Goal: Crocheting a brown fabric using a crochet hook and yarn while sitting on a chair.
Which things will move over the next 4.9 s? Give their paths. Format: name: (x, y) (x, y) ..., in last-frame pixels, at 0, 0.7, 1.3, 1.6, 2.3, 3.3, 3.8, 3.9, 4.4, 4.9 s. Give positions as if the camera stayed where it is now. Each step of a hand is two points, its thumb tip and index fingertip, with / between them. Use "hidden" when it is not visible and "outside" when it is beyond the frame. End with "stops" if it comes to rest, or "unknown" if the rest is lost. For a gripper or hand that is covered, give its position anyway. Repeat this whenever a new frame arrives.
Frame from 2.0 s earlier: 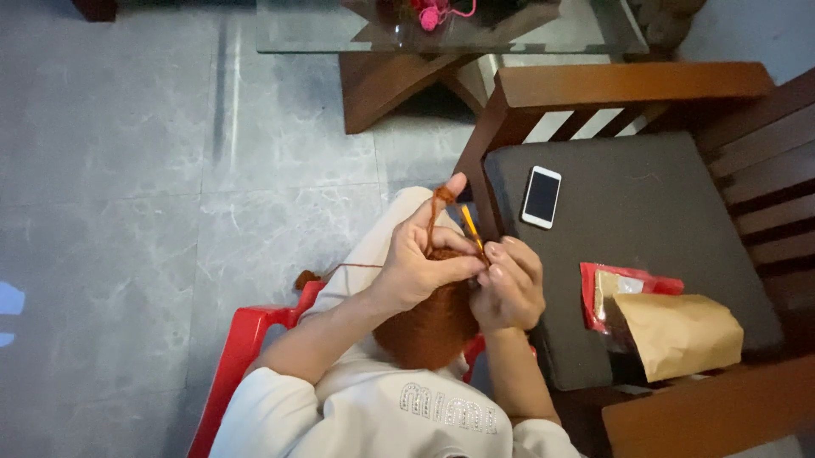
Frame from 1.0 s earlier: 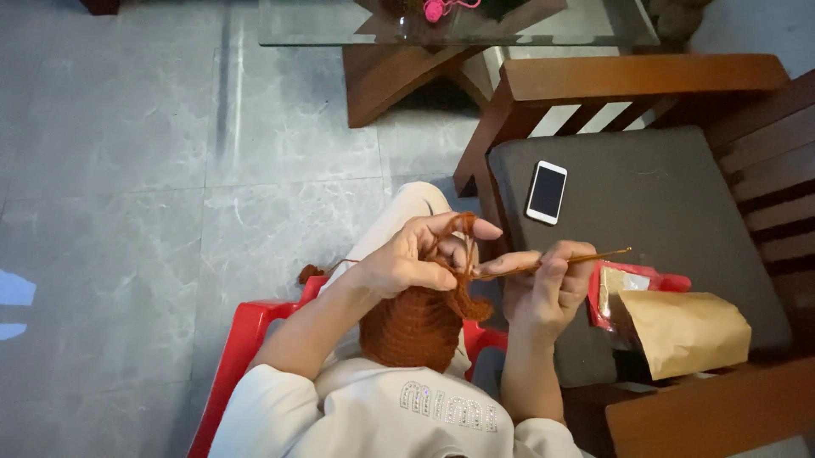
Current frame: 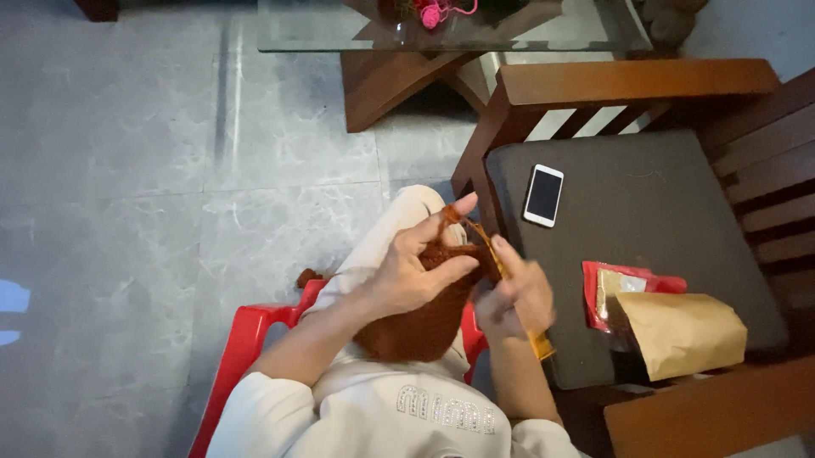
gold crochet hook: (512, 286) (523, 242) (529, 248) (536, 261) (478, 274) (516, 254) (508, 240) (511, 246) (535, 246) (556, 252)
brown crocheted fabric: (415, 321) (413, 310) (387, 326) (382, 328) (420, 322) (416, 317) (411, 307) (379, 277) (444, 302) (456, 313)
left hand: (474, 262)/(469, 208) (475, 279)/(479, 222) (457, 287)/(482, 248) (456, 288)/(482, 251) (468, 245)/(458, 196) (462, 259)/(474, 236) (477, 246)/(482, 235) (481, 258)/(484, 244) (421, 238)/(417, 265) (449, 251)/(442, 239)
right hand: (504, 277)/(488, 238) (537, 236)/(529, 237) (543, 244)/(535, 248) (540, 255)/(534, 263) (472, 277)/(479, 280) (530, 249)/(529, 252) (500, 232)/(495, 243) (503, 239)/(498, 246) (518, 239)/(515, 254) (542, 247)/(541, 263)

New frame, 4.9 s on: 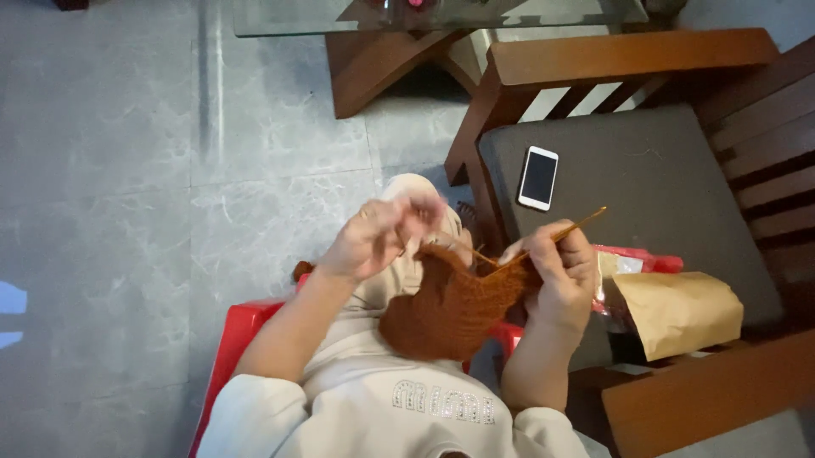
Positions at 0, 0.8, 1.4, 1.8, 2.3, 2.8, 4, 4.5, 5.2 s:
gold crochet hook: (550, 239) (512, 261) (524, 249) (540, 261) (536, 282) (519, 269) (481, 272) (465, 279) (485, 307)
brown crocheted fabric: (448, 305) (416, 317) (411, 314) (402, 314) (392, 320) (375, 320) (385, 304) (375, 307) (360, 307)
left hand: (438, 242)/(432, 229) (472, 243)/(423, 156) (473, 261)/(436, 161) (465, 268)/(439, 160) (449, 263)/(442, 174) (436, 267)/(459, 211) (449, 266)/(426, 178) (435, 279)/(427, 189) (425, 281)/(434, 206)
right hand: (535, 234)/(535, 250) (485, 245)/(493, 249) (529, 251)/(524, 249) (552, 262)/(550, 265) (538, 278)/(531, 282) (522, 263)/(516, 276) (477, 273)/(479, 274) (462, 288)/(462, 276) (485, 310)/(480, 302)

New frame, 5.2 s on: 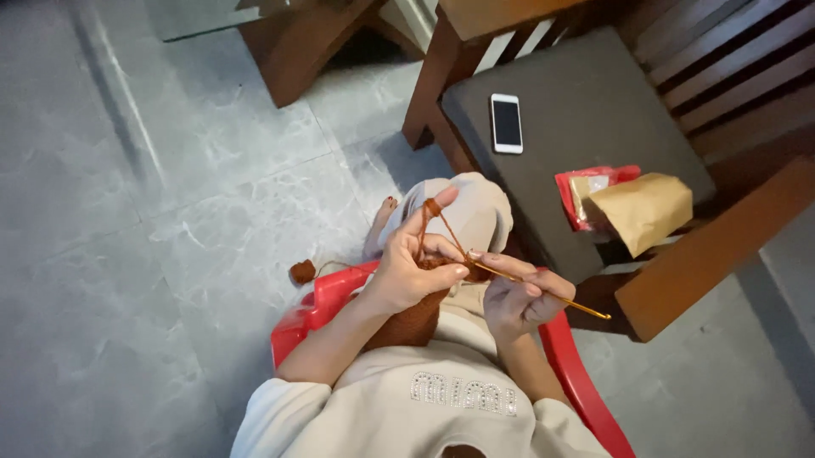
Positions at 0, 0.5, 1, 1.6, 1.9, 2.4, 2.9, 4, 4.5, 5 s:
gold crochet hook: (537, 289) (546, 296) (509, 283) (514, 281) (511, 280) (534, 301) (585, 320) (552, 299) (552, 296) (546, 288)
brown crocheted fabric: (410, 321) (409, 319) (403, 308) (414, 314) (441, 330) (440, 324) (441, 324) (435, 319) stops
left hand: (468, 276)/(453, 194) (466, 291)/(482, 228) (492, 285)/(467, 211) (501, 294)/(451, 197) (492, 286)/(451, 189) (479, 270)/(452, 198) (484, 278)/(473, 207) (476, 263)/(465, 207) (480, 263)/(470, 216) (476, 255)/(469, 215)
right hand: (540, 294)/(530, 284) (548, 304)/(533, 289) (499, 292)/(507, 287) (498, 285)/(504, 280) (523, 298)/(517, 284) (537, 317)/(528, 298) (591, 331)/(584, 313) (564, 309)/(551, 293) (558, 303)/(547, 291) (550, 292)/(541, 284)

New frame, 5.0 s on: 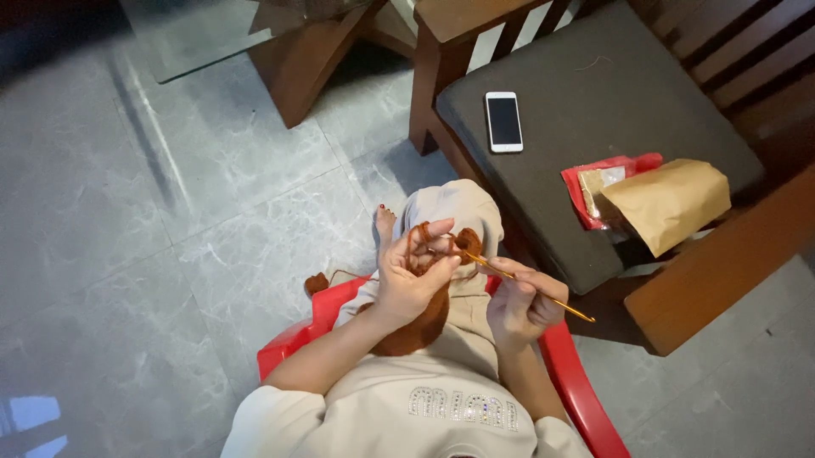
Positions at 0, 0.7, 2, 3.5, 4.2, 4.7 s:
gold crochet hook: (526, 285) (523, 282) (508, 286) (499, 267) (519, 285) (480, 230)
brown crocheted fabric: (420, 321) (426, 312) (424, 314) (420, 318) (419, 313) (407, 295)
left hand: (457, 259)/(447, 221) (459, 255)/(462, 240) (459, 257)/(459, 241) (459, 263)/(459, 258) (451, 253)/(453, 245) (432, 239)/(434, 231)
right hand: (528, 288)/(521, 282) (527, 286)/(519, 277) (508, 290)/(503, 282) (495, 269)/(498, 266) (511, 286)/(512, 281) (471, 231)/(456, 236)

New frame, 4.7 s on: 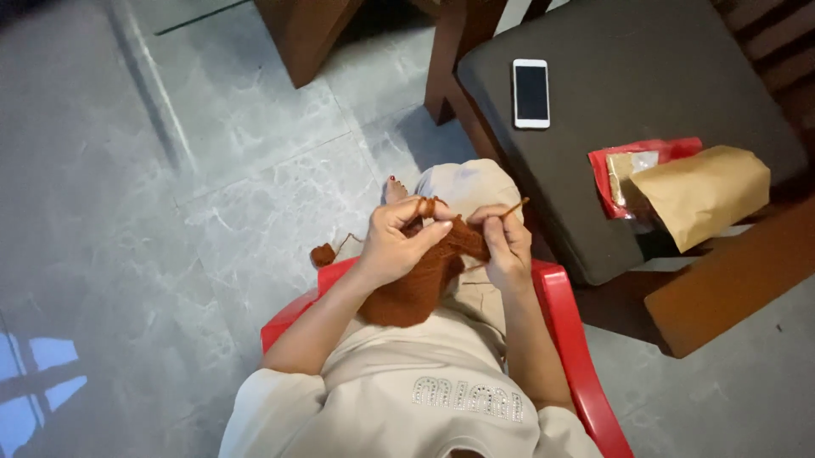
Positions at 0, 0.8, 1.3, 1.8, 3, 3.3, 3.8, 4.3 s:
gold crochet hook: (500, 216) (498, 237) hidden hidden hidden hidden (507, 233) (502, 262)
brown crocheted fabric: (418, 282) (423, 284) (438, 273) (439, 272) (441, 272) (443, 267) (426, 280) (400, 249)
left hand: (449, 226)/(451, 218) (470, 249)/(463, 237) (474, 242)/(472, 235) (472, 233)/(468, 223) (476, 230)/(472, 218) (480, 221)/(478, 204) (484, 246)/(480, 232) (481, 236)/(477, 247)
right hand: (490, 217)/(474, 221) (471, 250)/(476, 244) outside unknown

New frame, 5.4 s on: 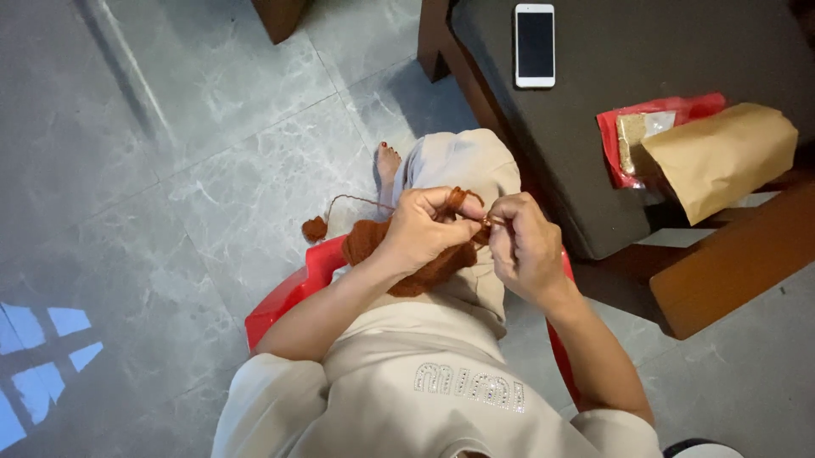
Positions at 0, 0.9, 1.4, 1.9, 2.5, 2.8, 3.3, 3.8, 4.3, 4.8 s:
gold crochet hook: (493, 225) (545, 254) (543, 256) (512, 240) (519, 244) (565, 230) (568, 221) (566, 250) (565, 222) (571, 241)
brown crocheted fabric: (427, 267) (431, 261) (432, 263) (428, 265) (429, 237) (436, 227) (443, 229) (444, 258) (456, 259) (451, 268)
left hand: (475, 227)/(482, 210) (469, 228)/(468, 206) (472, 231)/(471, 208) (472, 230)/(462, 183) (371, 170)/(323, 123) (320, 143)/(328, 144) (265, 107)/(253, 117) (497, 219)/(492, 225) (503, 244)/(511, 205) (413, 234)/(434, 197)
right hand: (501, 217)/(493, 221) (564, 259)/(524, 242) (552, 259)/(517, 245) (489, 229)/(493, 222) (504, 233)/(507, 222) (557, 222)/(551, 212) (554, 211)/(549, 207) (534, 233)/(534, 227) (553, 223)/(540, 220) (555, 242)/(547, 244)

